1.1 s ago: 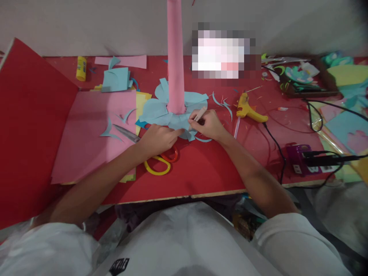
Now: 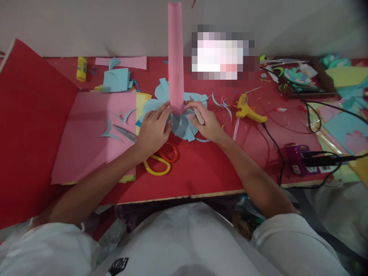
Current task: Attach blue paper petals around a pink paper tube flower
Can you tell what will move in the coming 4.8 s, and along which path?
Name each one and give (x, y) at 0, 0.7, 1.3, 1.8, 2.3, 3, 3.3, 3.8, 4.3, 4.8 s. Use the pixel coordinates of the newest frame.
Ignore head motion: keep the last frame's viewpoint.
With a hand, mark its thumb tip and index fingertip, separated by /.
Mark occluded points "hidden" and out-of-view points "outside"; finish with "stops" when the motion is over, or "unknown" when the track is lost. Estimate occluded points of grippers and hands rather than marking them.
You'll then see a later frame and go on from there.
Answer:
white pen: (198, 116) (199, 113) (203, 114) (213, 106) (202, 112) (200, 113) stops
left hand: (168, 123)/(176, 111) (168, 122)/(175, 107) (173, 123)/(176, 98) (170, 119)/(173, 98) (172, 134)/(182, 127) stops
right hand: (188, 115)/(185, 110) (187, 115)/(185, 103) (190, 115)/(186, 104) (204, 102)/(197, 99) (189, 116)/(189, 116) (188, 117)/(189, 119) stops

